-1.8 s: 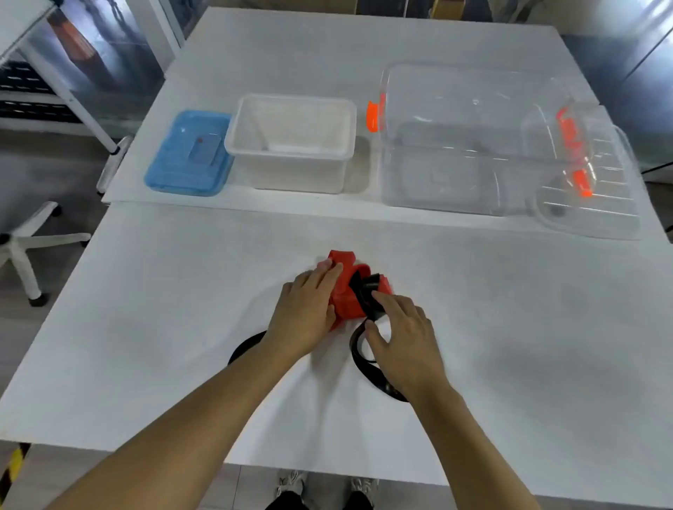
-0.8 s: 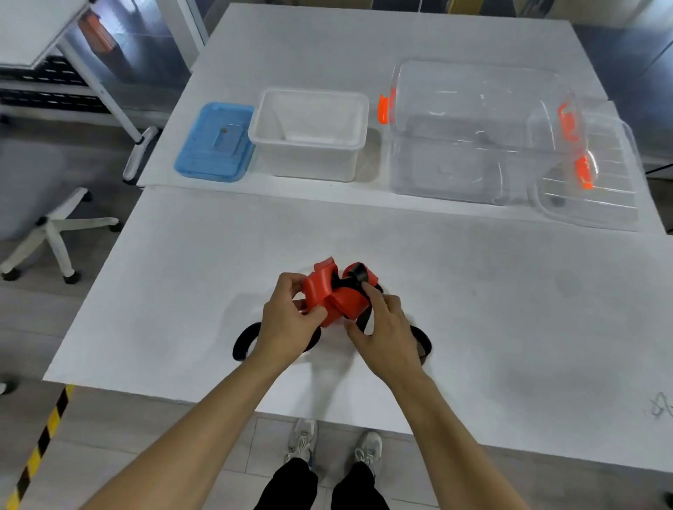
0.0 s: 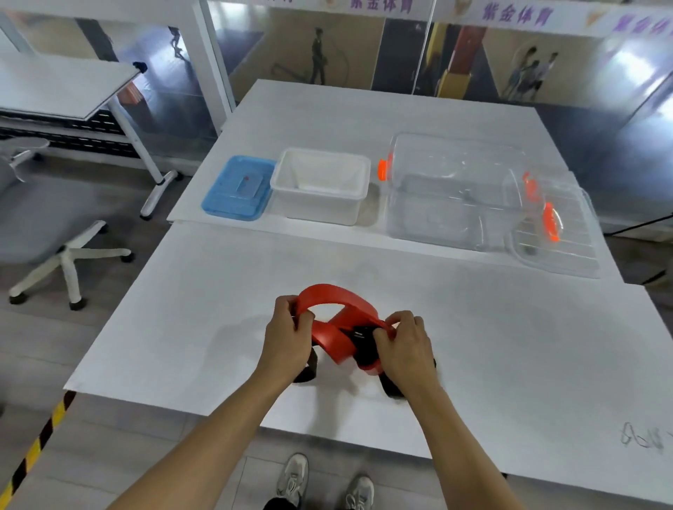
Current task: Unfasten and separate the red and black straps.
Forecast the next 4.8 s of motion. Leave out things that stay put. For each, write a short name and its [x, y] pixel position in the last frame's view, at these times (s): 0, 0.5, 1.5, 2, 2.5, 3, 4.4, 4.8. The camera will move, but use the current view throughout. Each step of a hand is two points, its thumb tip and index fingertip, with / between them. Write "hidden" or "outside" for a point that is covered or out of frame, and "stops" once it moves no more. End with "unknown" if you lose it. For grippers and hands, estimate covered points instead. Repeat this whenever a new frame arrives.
red strap: [336, 326] [331, 324] [368, 369] [379, 368] [421, 303] [405, 247] [434, 281] [448, 289]
black strap: [363, 347] [371, 323] [368, 352] [359, 342] [349, 303] [337, 269] [310, 292] [301, 296]
left hand: [302, 310]/[303, 302] [279, 304]/[281, 305] [362, 378]/[352, 330] [328, 336]/[325, 310] [288, 278]/[305, 261] [281, 263]/[297, 254] [234, 259]/[244, 269] [214, 255]/[213, 264]
right hand: [381, 330]/[388, 323] [413, 309]/[412, 313] [400, 298]/[393, 308] [437, 287]/[434, 295] [476, 244]/[475, 242] [472, 168]/[478, 161] [537, 254]/[547, 253] [563, 262]/[580, 262]

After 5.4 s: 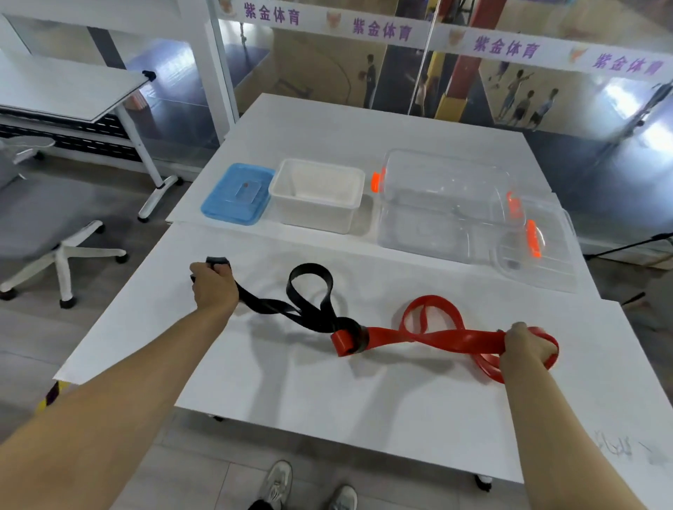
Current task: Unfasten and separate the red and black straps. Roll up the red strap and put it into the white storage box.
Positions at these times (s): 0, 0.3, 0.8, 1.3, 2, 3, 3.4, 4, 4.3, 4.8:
red strap: [447, 336] [437, 331] [448, 328] [448, 331] [440, 325] [424, 311] [439, 310] [461, 322] [448, 323] [467, 316]
black strap: [297, 307] [283, 322] [292, 304] [289, 313] [294, 305] [307, 276] [295, 271] [293, 314] [295, 324] [352, 344]
left hand: [216, 268]/[213, 274] [251, 305]/[247, 310] [310, 332]/[321, 314] [337, 349]/[344, 341] [331, 326]/[336, 317] [306, 244]/[305, 242] [262, 225]/[263, 230] [299, 280]/[297, 265] [312, 288]/[308, 276] [387, 300]/[389, 301]
right hand: [503, 328]/[505, 331] [473, 341]/[474, 359] [382, 352]/[373, 334] [369, 370]/[372, 359] [375, 330]/[377, 341] [426, 272]/[421, 278] [483, 272]/[477, 275] [524, 293]/[539, 284] [469, 317]/[480, 308] [363, 351]/[390, 288]

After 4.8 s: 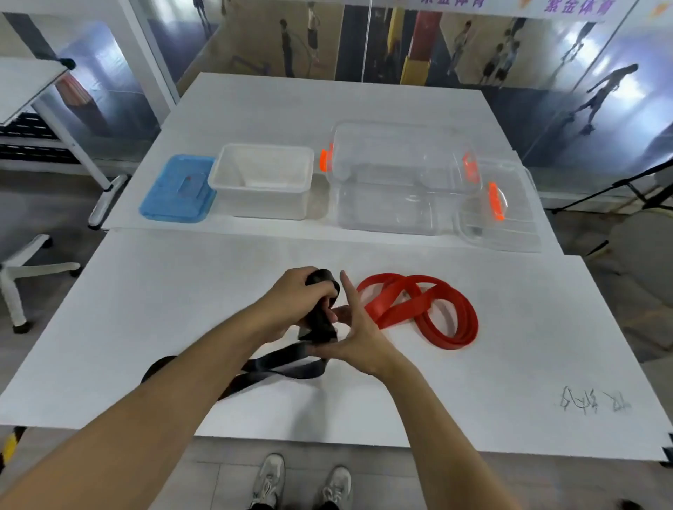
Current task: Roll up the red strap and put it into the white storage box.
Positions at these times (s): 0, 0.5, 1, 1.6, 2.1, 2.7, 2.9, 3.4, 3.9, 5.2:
red strap: [417, 307] [417, 307] [419, 302] [380, 284] [306, 283] [252, 298] [249, 295] [239, 309] [232, 328] [128, 237]
black strap: hidden [426, 299] [500, 316] [482, 311] [454, 270] [411, 282] [405, 286] [276, 289] stops
left hand: [329, 293]/[332, 294] [397, 253]/[385, 277] [388, 319]/[354, 291] [327, 276]/[316, 276] [222, 258]/[215, 260] [221, 285]/[203, 270] [228, 291]/[204, 274] [233, 318]/[212, 295] [196, 337]/[182, 320] [8, 129]/[16, 104]
right hand: [311, 351]/[336, 277] [414, 325]/[414, 313] [547, 308]/[549, 309] [534, 292]/[534, 299] [507, 219]/[510, 198] [451, 276]/[447, 271] [441, 283]/[466, 255] [293, 333]/[309, 293] [320, 315]/[313, 298] [298, 73]/[291, 58]

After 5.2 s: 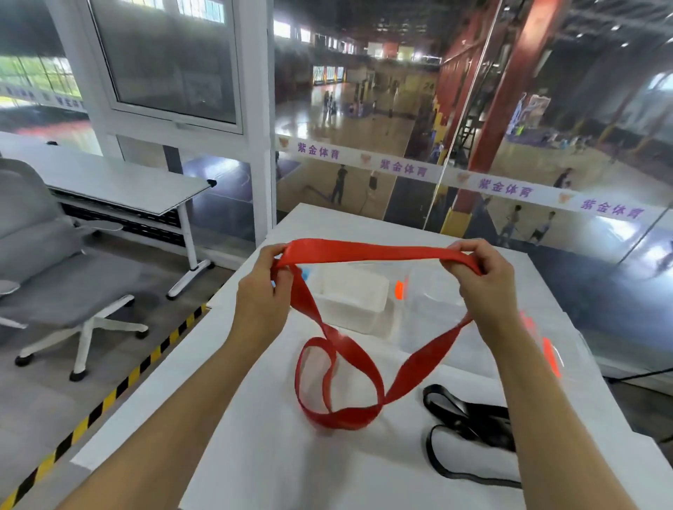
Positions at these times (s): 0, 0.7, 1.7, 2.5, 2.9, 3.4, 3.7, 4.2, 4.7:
red strap: [363, 336] [366, 277] [374, 316] [377, 277] [408, 248] [379, 272] [363, 322] [368, 370] [379, 393]
left hand: [285, 259]/[287, 245] [365, 157]/[363, 158] [386, 243]/[388, 227] [338, 150]/[336, 142] [320, 135]/[320, 127] [324, 181]/[319, 177] [338, 240]/[328, 236] [340, 321]/[352, 292] [342, 310]/[335, 319]
right hand: [445, 257]/[444, 250] [386, 231]/[388, 205] [397, 221]/[397, 209] [370, 301]/[366, 295] [406, 268]/[416, 278] [365, 297]/[361, 290] [337, 304]/[355, 252] [355, 327]/[344, 313] [361, 325]/[348, 300]

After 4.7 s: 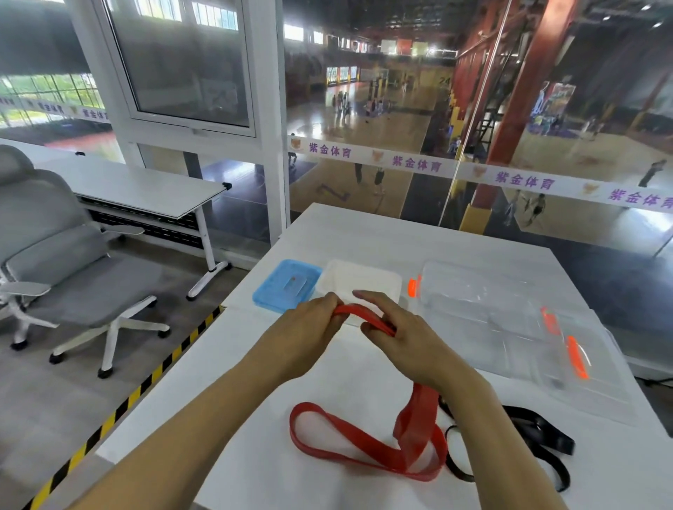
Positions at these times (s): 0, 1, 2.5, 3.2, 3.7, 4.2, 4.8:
red strap: [384, 394] [373, 399] [362, 350] [356, 388] [362, 364] [362, 383] [362, 394]
left hand: [345, 309]/[339, 318] [351, 336]/[356, 334] [357, 303]/[365, 306] [350, 347]/[356, 343] [349, 317]/[353, 319] [357, 350]/[356, 357] [366, 364]/[368, 353]
right hand: [365, 324]/[351, 299] [351, 341]/[337, 308] [331, 347]/[359, 289] [343, 366]/[333, 321] [337, 355]/[366, 303] [346, 375]/[347, 332] [345, 387]/[347, 323]

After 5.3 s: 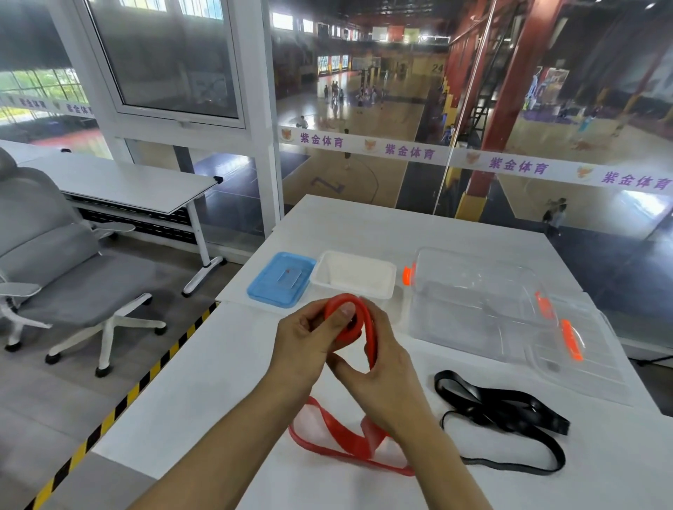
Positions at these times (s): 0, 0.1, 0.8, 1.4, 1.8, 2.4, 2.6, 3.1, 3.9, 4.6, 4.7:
red strap: [352, 347] [354, 340] [360, 348] [368, 313] [371, 324] [370, 337] [373, 327] [362, 330] [362, 338] [359, 363] [360, 358]
left hand: [352, 305]/[349, 300] [353, 305]/[351, 301] [371, 332]/[372, 317] [374, 287]/[369, 282] [373, 303]/[375, 300] [376, 315]/[376, 302] [366, 298]/[368, 289] [350, 291]/[358, 294] [349, 306]/[355, 321] [363, 341]/[364, 336] [362, 334]/[364, 326]
right hand: [331, 354]/[355, 296] [328, 354]/[368, 288] [350, 349]/[344, 287] [343, 327]/[374, 268] [354, 334]/[365, 279] [359, 356]/[359, 293] [353, 353]/[362, 289] [339, 343]/[362, 292] [340, 359]/[347, 304] [345, 392]/[339, 315] [347, 384]/[344, 305]

